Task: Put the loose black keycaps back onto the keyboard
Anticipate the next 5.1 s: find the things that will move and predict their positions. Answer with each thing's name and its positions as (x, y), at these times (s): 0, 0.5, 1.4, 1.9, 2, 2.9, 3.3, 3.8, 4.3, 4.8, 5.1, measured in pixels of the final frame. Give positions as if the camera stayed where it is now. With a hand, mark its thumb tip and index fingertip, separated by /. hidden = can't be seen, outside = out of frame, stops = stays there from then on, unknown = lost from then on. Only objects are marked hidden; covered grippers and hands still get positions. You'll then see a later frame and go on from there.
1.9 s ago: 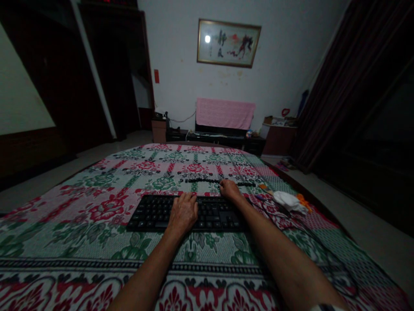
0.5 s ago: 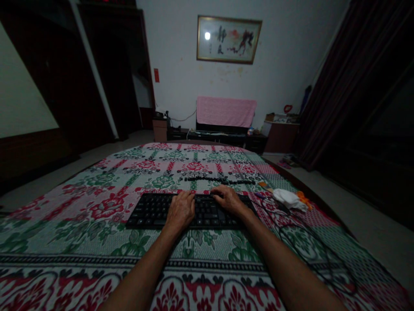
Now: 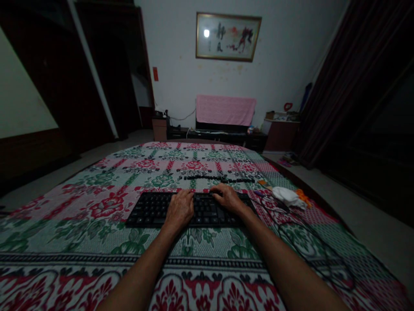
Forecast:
black keycap: (211, 191) (206, 193) (203, 196) (203, 196) (203, 196) (203, 198) hidden hidden hidden hidden hidden
left hand: (192, 199)/(195, 194) (192, 199)/(196, 195) (197, 204)/(202, 198) (198, 205)/(203, 199) (198, 205)/(203, 199) (198, 206)/(203, 200) (198, 205)/(203, 197) (199, 204)/(202, 198) stops
right hand: (214, 195)/(209, 191) (211, 196)/(205, 193) (205, 199)/(202, 197) (206, 198)/(203, 197) (206, 198)/(203, 198) (206, 199)/(202, 199) (212, 192)/(207, 191) (217, 192)/(213, 191) (227, 184)/(223, 182) stops

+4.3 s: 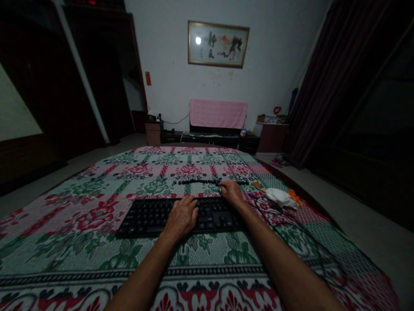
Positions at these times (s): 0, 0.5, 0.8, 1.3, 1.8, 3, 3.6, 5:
black keycap: (221, 182) (221, 182) (219, 183) (218, 186) (217, 186) (208, 200) stops
right hand: (222, 187)/(218, 185) (221, 184)/(219, 181) (221, 185)/(220, 183) (221, 188)/(218, 186) (221, 188)/(219, 187) (209, 204)/(206, 201) stops

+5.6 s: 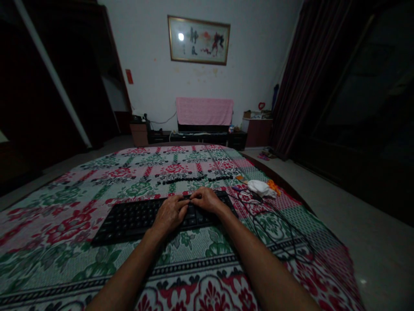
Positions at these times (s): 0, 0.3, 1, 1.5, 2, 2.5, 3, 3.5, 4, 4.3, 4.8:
right hand: (193, 200)/(190, 199) (193, 200)/(190, 199) (194, 200)/(190, 200) (215, 187)/(211, 187) (217, 189)/(212, 190) (214, 189)/(210, 190) (213, 190)/(210, 191) (200, 195)/(197, 194) (208, 187)/(204, 185) (213, 181)/(210, 178) (210, 180)/(208, 178)

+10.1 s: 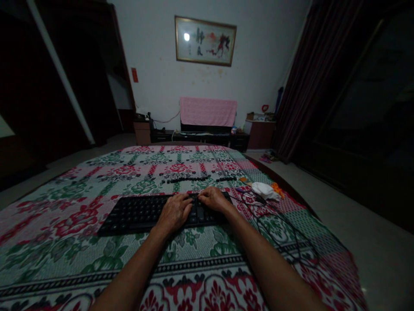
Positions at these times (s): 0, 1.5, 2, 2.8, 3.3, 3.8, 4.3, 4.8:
black keycap: (219, 180) (219, 180) (219, 180) (219, 180) (217, 180) (216, 180) (209, 183) (199, 194)
right hand: (201, 197)/(197, 199) (206, 193)/(207, 195) (205, 194)/(205, 195) (220, 179)/(218, 180) (220, 180)/(217, 180) (220, 182)/(218, 181) (211, 185)/(208, 182) (203, 198)/(199, 195)

